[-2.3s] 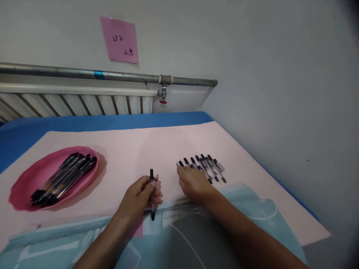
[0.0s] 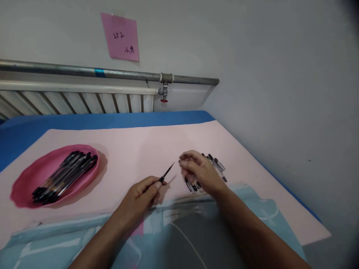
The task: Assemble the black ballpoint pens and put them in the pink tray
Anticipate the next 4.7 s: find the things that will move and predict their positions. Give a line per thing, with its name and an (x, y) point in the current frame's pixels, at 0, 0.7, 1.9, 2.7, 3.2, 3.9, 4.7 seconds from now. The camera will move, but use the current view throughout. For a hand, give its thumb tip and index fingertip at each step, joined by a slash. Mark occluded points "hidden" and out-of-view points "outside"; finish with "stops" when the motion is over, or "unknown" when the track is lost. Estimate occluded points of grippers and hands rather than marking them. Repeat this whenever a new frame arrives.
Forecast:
small silver pen tip: hidden hidden (169, 170) (169, 174) (167, 177) (165, 181) hidden
left hand: (161, 182)/(166, 187) (163, 183)/(167, 187) (163, 183)/(164, 196) (163, 183)/(159, 199) (163, 181)/(168, 190) (164, 182)/(167, 192) (165, 183)/(166, 195)
right hand: (181, 163)/(179, 160) (180, 173)/(182, 175) (171, 168)/(170, 168) (171, 171)/(169, 170) (168, 177)/(168, 172) (166, 177)/(166, 180) (166, 178)/(165, 180)

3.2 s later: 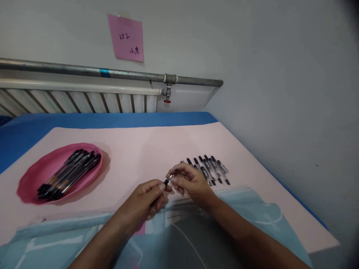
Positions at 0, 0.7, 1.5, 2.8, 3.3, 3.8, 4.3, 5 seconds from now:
left hand: (167, 182)/(171, 191) (167, 183)/(170, 193) (168, 184)/(169, 196) (168, 188)/(165, 201) (167, 189)/(165, 203) (167, 190)/(170, 191) (167, 192)/(169, 198) (165, 191)/(167, 192)
right hand: (172, 177)/(172, 173) (169, 178)/(169, 180) (169, 179)/(168, 180) (170, 177)/(173, 188) (171, 184)/(171, 188) (169, 180)/(178, 192) (168, 185)/(173, 194) (187, 181)/(187, 182)

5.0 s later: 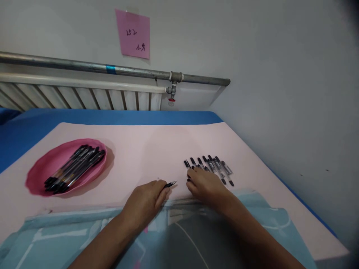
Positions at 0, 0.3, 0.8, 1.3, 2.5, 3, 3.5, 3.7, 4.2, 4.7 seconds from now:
clear pen barrel with black grip: (161, 190) (161, 190) (159, 189) (159, 190) (162, 191) (100, 153) (95, 157) (95, 158) (93, 162) (93, 162)
clear pen cap with black clip: (191, 176) (184, 176) (180, 174) (171, 185) (169, 188) (112, 143) (105, 150) stops
clear pen barrel with black grip: (188, 167) (188, 167) (188, 167) (188, 167) (188, 167) (188, 167) (188, 167) (188, 167) (187, 172) (165, 182)
left hand: (169, 189)/(170, 191) (169, 189)/(169, 191) (166, 186)/(166, 192) (167, 190)/(166, 193) (171, 193)/(168, 196) (108, 155)/(107, 146) (102, 156)/(103, 156) (100, 156)/(99, 157) (138, 165)/(140, 160) (162, 176)/(162, 183)
right hand: (191, 180)/(191, 182) (187, 179)/(181, 177) (186, 169)/(183, 167) (176, 180)/(170, 182) (171, 185)/(167, 187) (170, 181)/(165, 180) (173, 181)/(168, 179) (182, 171)/(178, 170) (191, 179)/(189, 179) (173, 194)/(169, 192)

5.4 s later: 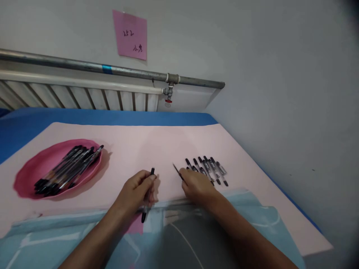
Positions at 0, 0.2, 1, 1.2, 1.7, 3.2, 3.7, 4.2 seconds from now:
clear pen barrel with black grip: (148, 196) (149, 199) (156, 190) (156, 191) (154, 189) (154, 188) (154, 190) (155, 192)
thin black ink refill: (181, 176) (178, 175) (186, 166) (185, 167) (189, 166) (166, 179) (166, 181) (168, 185)
left hand: (159, 175)/(156, 182) (161, 179)/(159, 186) (166, 188)/(171, 189) (166, 188)/(170, 192) (164, 186)/(169, 190) (163, 185)/(167, 187) (163, 186)/(168, 189) (164, 190)/(169, 196)
right hand: (187, 181)/(182, 178) (183, 180)/(178, 174) (183, 168)/(184, 166) (183, 170)/(183, 168) (186, 168)/(186, 166) (194, 180)/(193, 182) (193, 181)/(190, 182) (176, 184)/(172, 183)

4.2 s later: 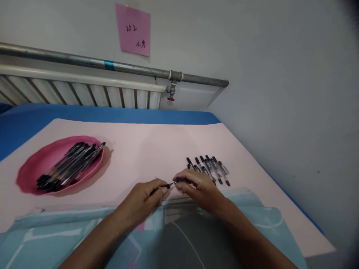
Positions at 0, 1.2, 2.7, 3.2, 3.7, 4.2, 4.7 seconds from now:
left hand: (166, 188)/(170, 195) (167, 194)/(168, 201) stops
right hand: (179, 183)/(174, 181) (172, 189)/(169, 191) (172, 188)/(176, 198) (171, 191)/(170, 194) (169, 190)/(169, 192) (170, 186)/(175, 197) (171, 187)/(176, 197)

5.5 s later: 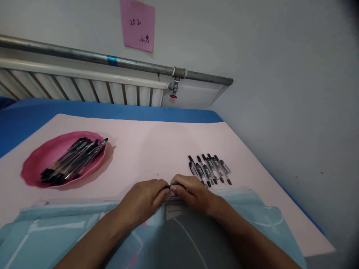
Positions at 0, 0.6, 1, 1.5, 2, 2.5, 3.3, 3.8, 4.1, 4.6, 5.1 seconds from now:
clear pen cap with black clip: (192, 168) (192, 168) (192, 168) (192, 168) (192, 168) (189, 169) (180, 173) (181, 172) (183, 173) (178, 178) (174, 184)
right hand: (173, 186)/(173, 191) (173, 185)/(173, 191) (173, 184)/(176, 192) (174, 179)/(179, 189) (196, 161)/(197, 166) (192, 172)/(189, 170) (182, 177)/(175, 164) (180, 175)/(178, 168) (181, 171)/(183, 168) (178, 175)/(180, 173) (174, 187)/(171, 183)

